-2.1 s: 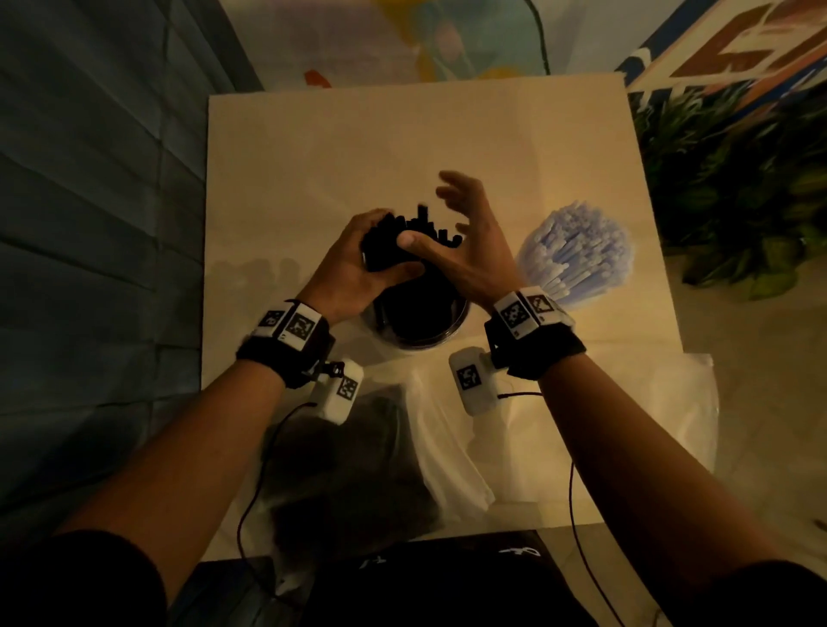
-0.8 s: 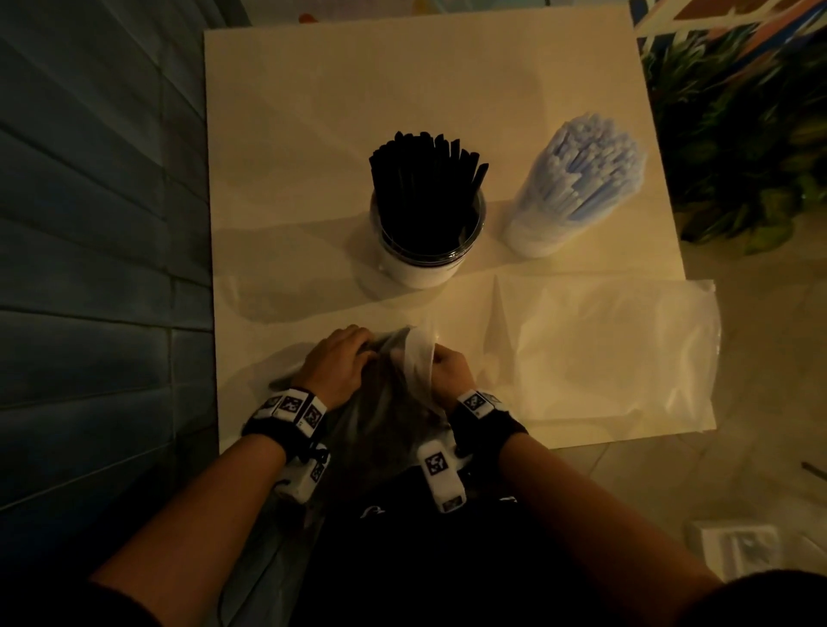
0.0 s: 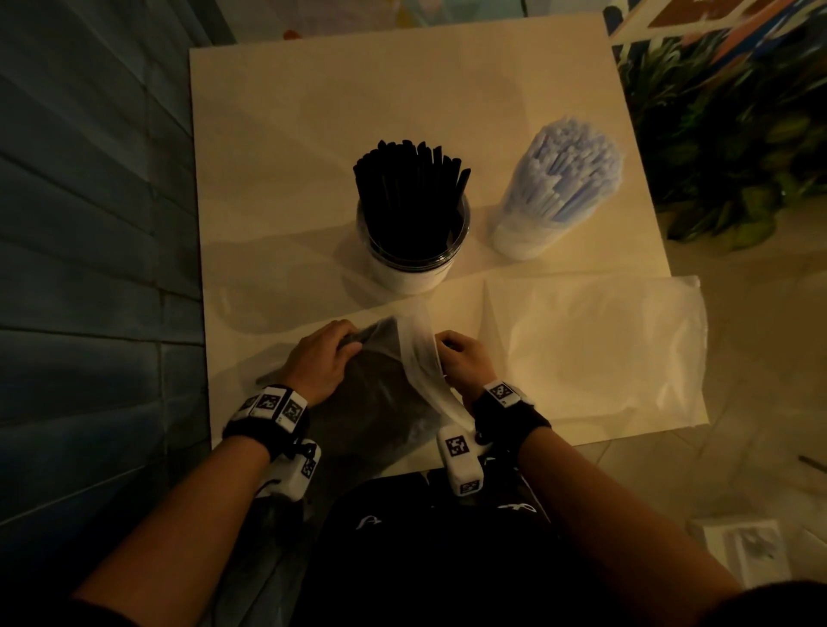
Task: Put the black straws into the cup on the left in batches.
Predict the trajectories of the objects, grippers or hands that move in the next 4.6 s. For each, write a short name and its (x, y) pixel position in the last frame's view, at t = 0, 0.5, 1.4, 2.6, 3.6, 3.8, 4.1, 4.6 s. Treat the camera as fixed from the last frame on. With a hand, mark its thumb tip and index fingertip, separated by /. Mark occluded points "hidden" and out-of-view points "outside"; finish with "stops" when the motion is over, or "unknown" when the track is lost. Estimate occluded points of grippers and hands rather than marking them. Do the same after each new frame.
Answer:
clear plastic bag of black straws: (372, 401) (369, 396) (392, 392) (381, 371) stops
bundle of black straws: hidden (442, 344) (459, 337) (431, 260) (360, 225) (473, 308) (516, 301) (543, 222)
single black straw: hidden hidden hidden (460, 325) hidden hidden hidden (461, 305)
left hand: (358, 343)/(354, 344) (349, 341)/(344, 339) (453, 359)/(450, 328) (471, 253)/(466, 265) (415, 210)/(405, 235) (487, 342)/(497, 312) (493, 355)/(482, 329) (412, 254)/(443, 291)
right hand: (428, 337)/(423, 347) (442, 340)/(445, 339) (479, 322)/(481, 320) (455, 326)/(456, 337) (481, 250)/(429, 269) (436, 321)/(432, 286) (487, 261)/(491, 296) (481, 187)/(495, 211)

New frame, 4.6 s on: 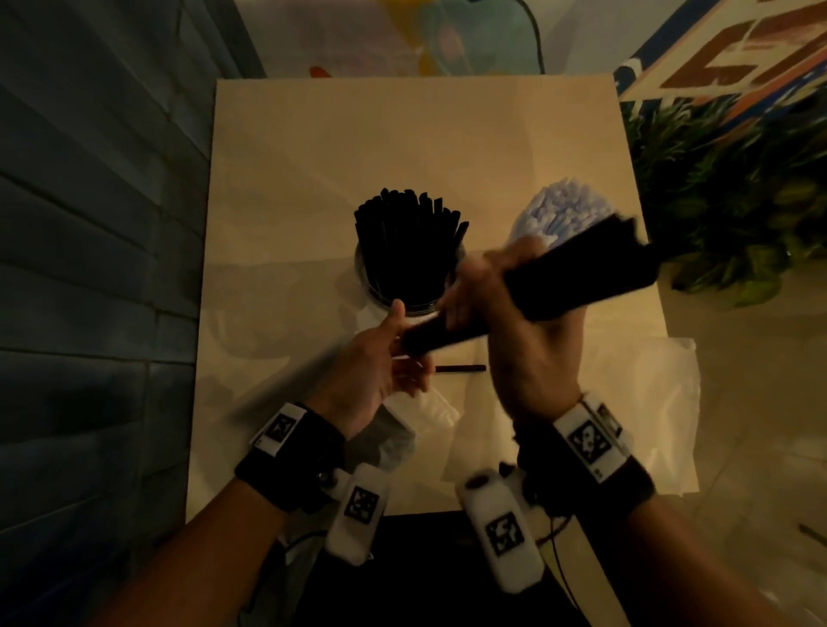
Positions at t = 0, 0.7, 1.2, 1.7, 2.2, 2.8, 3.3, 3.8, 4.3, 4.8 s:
clear plastic bag of black straws: (375, 433) (375, 433) (375, 433) (375, 433) (328, 423) (313, 443) (314, 449) (322, 448) (324, 451) (338, 437)
single black straw: (459, 368) (459, 368) (459, 368) (459, 368) (436, 369) hidden hidden hidden hidden hidden
left hand: (402, 305)/(431, 341) (380, 288)/(343, 265) (417, 253)/(389, 204) (369, 274)/(339, 229) (309, 453)/(277, 391) (320, 446)/(297, 386) (328, 443)/(303, 384) (329, 447)/(303, 384) (331, 449)/(303, 385) (332, 442)/(300, 382)
right hand: (466, 261)/(478, 286) (427, 239)/(486, 181) (397, 267)/(419, 212) (467, 249)/(494, 203) (450, 371)/(441, 355) (383, 395)/(371, 380) (341, 402)/(350, 378) (370, 407)/(370, 381) (380, 388)/(386, 381) (463, 391)/(464, 390)

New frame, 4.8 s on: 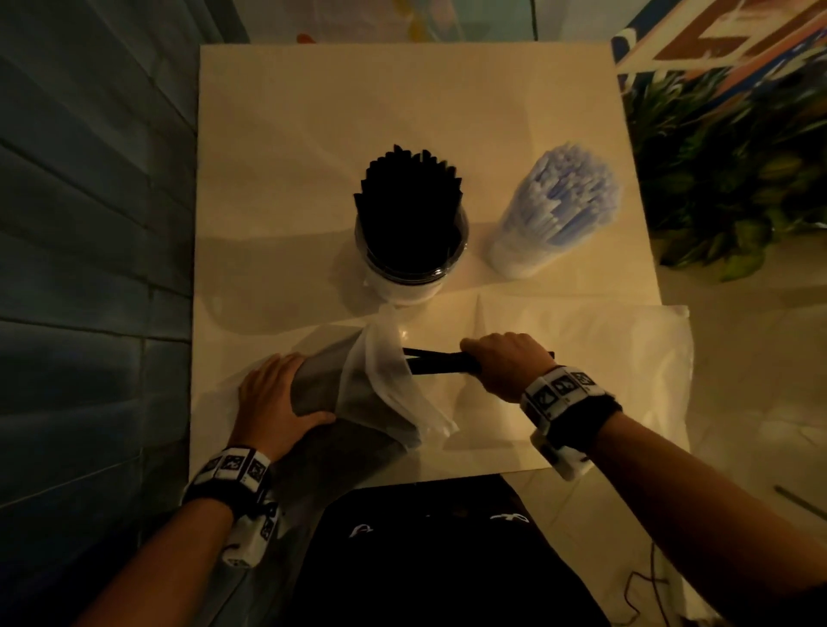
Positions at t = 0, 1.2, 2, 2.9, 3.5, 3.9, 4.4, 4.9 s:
clear plastic bag of black straws: (342, 407) (376, 383) (376, 383) (376, 383) (376, 383) (376, 383) (344, 416) (335, 419)
bundle of black straws: (446, 362) (262, 195) (552, 219) hidden hidden hidden hidden hidden
left hand: (335, 414)/(300, 356) (348, 163)/(329, 206) (353, 252)/(429, 276) (377, 245)/(338, 216) (438, 204)/(402, 163) (349, 245)/(313, 196) (319, 366)/(319, 371) (320, 354)/(313, 363)
right hand: (465, 359)/(466, 359) (483, 230)/(403, 253) (442, 216)/(457, 241) (444, 174)/(474, 123) (398, 223)/(421, 176) (476, 216)/(493, 185) (395, 399)/(383, 382) (359, 388)/(359, 361)

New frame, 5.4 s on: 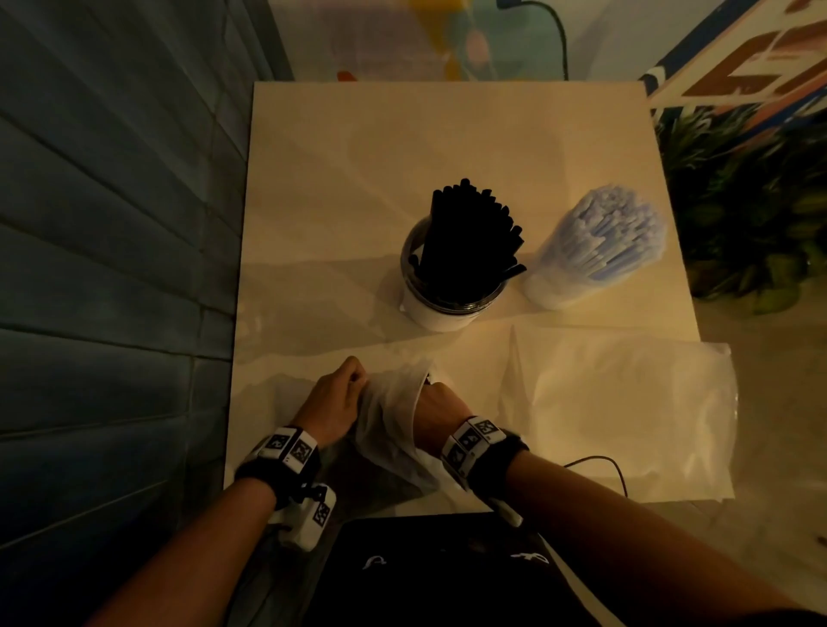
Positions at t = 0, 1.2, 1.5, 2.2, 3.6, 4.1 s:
clear plastic bag of black straws: (372, 446) (467, 408) (467, 408) (467, 408) (378, 432) (386, 429)
bundle of black straws: hidden (392, 301) (420, 245) (451, 204) hidden hidden
left hand: (361, 379)/(357, 388) (456, 260)/(422, 308) (501, 245)/(471, 282) (494, 199)/(475, 208) (371, 382)/(370, 391) (376, 386)/(377, 387)
right hand: (402, 410)/(404, 397) (500, 338)/(467, 350) (527, 281)/(451, 301) (524, 339)/(501, 363) (417, 371)/(415, 365) (447, 348)/(436, 360)

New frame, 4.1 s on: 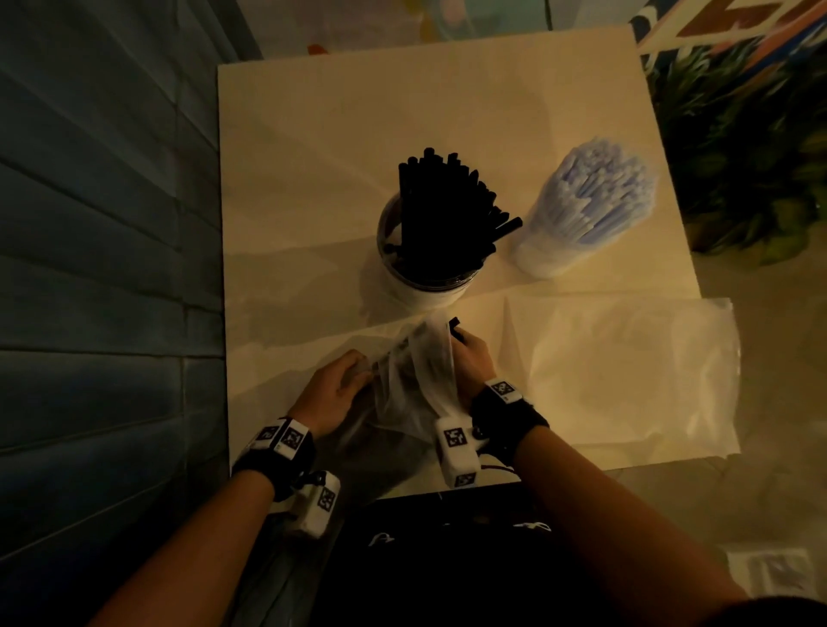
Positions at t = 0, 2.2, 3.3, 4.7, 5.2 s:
clear plastic bag of black straws: (381, 414) (414, 362) (414, 362) (387, 410) (382, 405)
bundle of black straws: (452, 331) (580, 239) hidden hidden hidden
left hand: (369, 371)/(371, 372) (532, 306)/(532, 273) (454, 254)/(424, 173) (383, 353)/(385, 355) (381, 346)/(377, 359)
right hand: (438, 327)/(428, 340) (538, 200)/(520, 250) (441, 283)/(479, 190) (413, 374)/(412, 353) (412, 398)/(412, 375)

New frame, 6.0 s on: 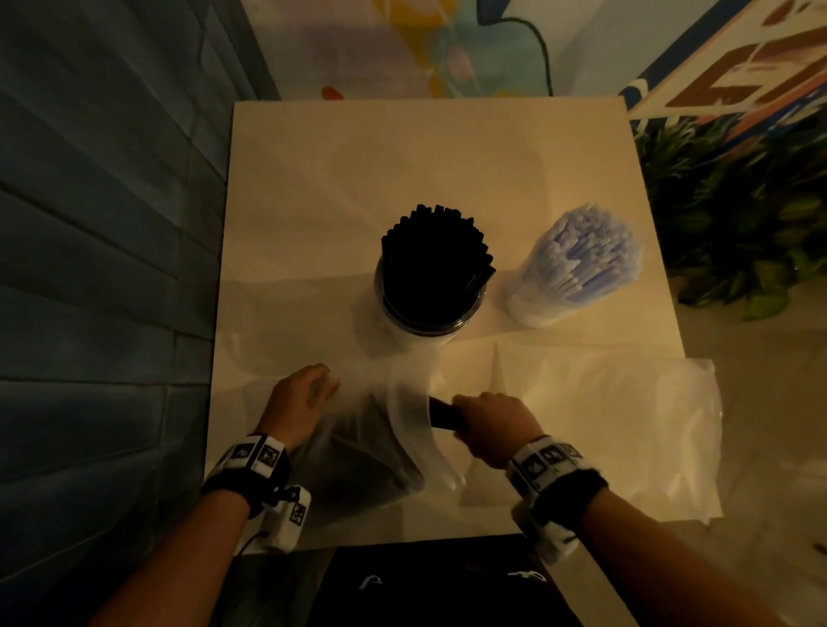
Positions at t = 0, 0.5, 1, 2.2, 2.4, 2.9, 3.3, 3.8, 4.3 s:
clear plastic bag of black straws: (362, 446) (375, 439) (375, 439) (338, 448) (341, 445) (345, 440) (348, 436) (346, 429) (409, 460)
bundle of black straws: (446, 415) (567, 327) (502, 188) hidden hidden hidden hidden hidden hidden
bundle of black straws: hidden hidden hidden hidden hidden (359, 406) (368, 406) (467, 412) (508, 380)
left hand: (334, 381)/(331, 389) (342, 371)/(329, 356) (456, 321)/(412, 238) (275, 449)/(262, 457) (281, 417)/(264, 403) (281, 391)/(275, 378) (278, 387)/(268, 371) (273, 401)/(259, 407) (484, 409)/(454, 342)
right hand: (457, 420)/(455, 415) (520, 365)/(541, 399) (421, 224)/(435, 246) (405, 433)/(393, 401) (395, 439)/(402, 429) (400, 406)/(406, 403) (406, 399)/(409, 378) (477, 438)/(480, 434) (490, 419)/(522, 440)

